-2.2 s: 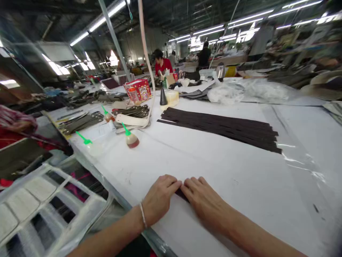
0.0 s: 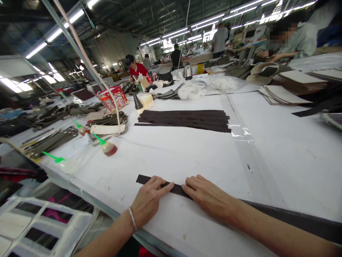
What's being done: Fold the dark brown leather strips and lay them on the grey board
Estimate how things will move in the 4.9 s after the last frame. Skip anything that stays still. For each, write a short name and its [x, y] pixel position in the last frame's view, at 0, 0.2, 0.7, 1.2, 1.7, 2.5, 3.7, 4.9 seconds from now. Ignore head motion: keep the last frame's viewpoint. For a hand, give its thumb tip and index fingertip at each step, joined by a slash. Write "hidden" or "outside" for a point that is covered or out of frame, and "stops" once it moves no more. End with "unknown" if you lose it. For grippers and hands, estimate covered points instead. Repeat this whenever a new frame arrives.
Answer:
dark brown leather strip: [246, 205] [245, 204] [247, 206] [235, 207] [201, 202] [203, 201] [205, 200] [203, 198]
left hand: [160, 191]/[176, 183] [160, 192]/[179, 185] [156, 184]/[172, 183] [174, 198]/[187, 188] [173, 201]/[191, 190] [180, 197]/[192, 189] [180, 202]/[197, 197] [181, 202]/[194, 190]
right hand: [190, 193]/[187, 196] [195, 195]/[190, 196] [200, 197]/[196, 200] [194, 196]/[191, 197] [214, 204]/[209, 207] [209, 199]/[206, 198] [211, 199]/[206, 195] [212, 195]/[205, 199]

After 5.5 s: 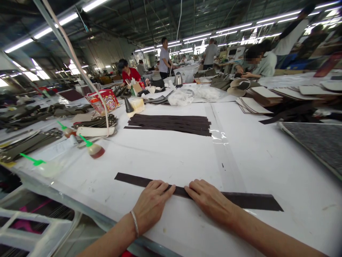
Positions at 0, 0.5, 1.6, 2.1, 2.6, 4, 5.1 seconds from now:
dark brown leather strip: [184, 192] [187, 194] [185, 195] [187, 195] [178, 190] [168, 187] [183, 191]
left hand: [165, 197]/[177, 187] [163, 195]/[178, 188] [166, 198]/[183, 187] [166, 196]/[184, 189] [188, 214]/[203, 204] [185, 216]/[199, 204] [176, 198]/[192, 190]
right hand: [192, 194]/[186, 194] [199, 196]/[194, 196] [203, 201]/[200, 203] [216, 201]/[210, 205] [219, 197]/[209, 198] [195, 184]/[195, 192] [208, 200]/[205, 202]

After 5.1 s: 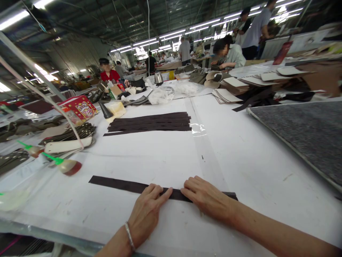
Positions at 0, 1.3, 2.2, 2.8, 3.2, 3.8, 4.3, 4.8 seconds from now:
dark brown leather strip: [165, 191] [155, 193] [165, 193] [166, 193] [168, 191] [169, 192] [168, 193] [167, 196]
left hand: [158, 200]/[173, 188] [168, 198]/[189, 192] [197, 203]/[213, 195] [198, 200]/[218, 192] [207, 204]/[220, 198] [216, 229]/[231, 214] [220, 230]/[230, 214] [179, 205]/[192, 196]
right hand: [189, 194]/[186, 197] [214, 198]/[215, 203] [231, 203]/[232, 207] [246, 206]/[239, 206] [262, 215]/[243, 206] [237, 206]/[232, 205] [232, 198]/[235, 207] [239, 204]/[241, 214]

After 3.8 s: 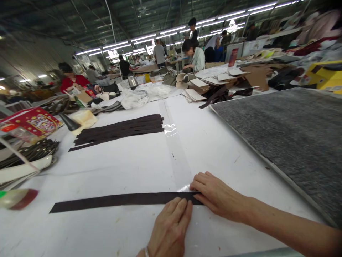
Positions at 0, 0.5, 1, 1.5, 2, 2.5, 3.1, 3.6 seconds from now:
left hand: [180, 221]/[193, 203] [184, 221]/[191, 203] [147, 208]/[160, 196] [145, 213]/[166, 195] [172, 207]/[187, 197] [172, 208]/[191, 194] [178, 209]/[203, 196] [179, 210]/[204, 197]
right hand: [198, 194]/[194, 194] [194, 188]/[197, 196] [199, 192]/[201, 201] [205, 201]/[203, 204] [206, 197]/[204, 201] [213, 202]/[206, 201] [221, 206]/[212, 201] [227, 203]/[208, 193]

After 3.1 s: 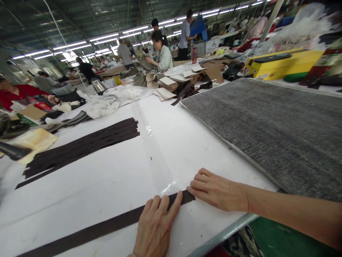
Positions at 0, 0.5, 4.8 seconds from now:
dark brown leather strip: [110, 226] [111, 225] [87, 152]
right hand: [197, 196]/[189, 193] [202, 191]/[184, 188] [126, 131]/[119, 132]

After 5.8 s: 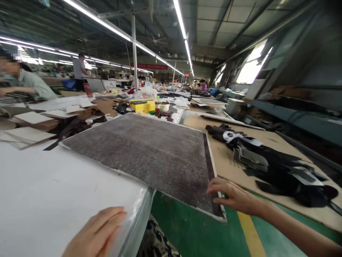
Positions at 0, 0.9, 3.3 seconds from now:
left hand: [118, 230]/[126, 215] [209, 215]/[219, 211] [193, 191]/[193, 184]
right hand: [213, 199]/[208, 196] [228, 217]/[226, 214] unknown

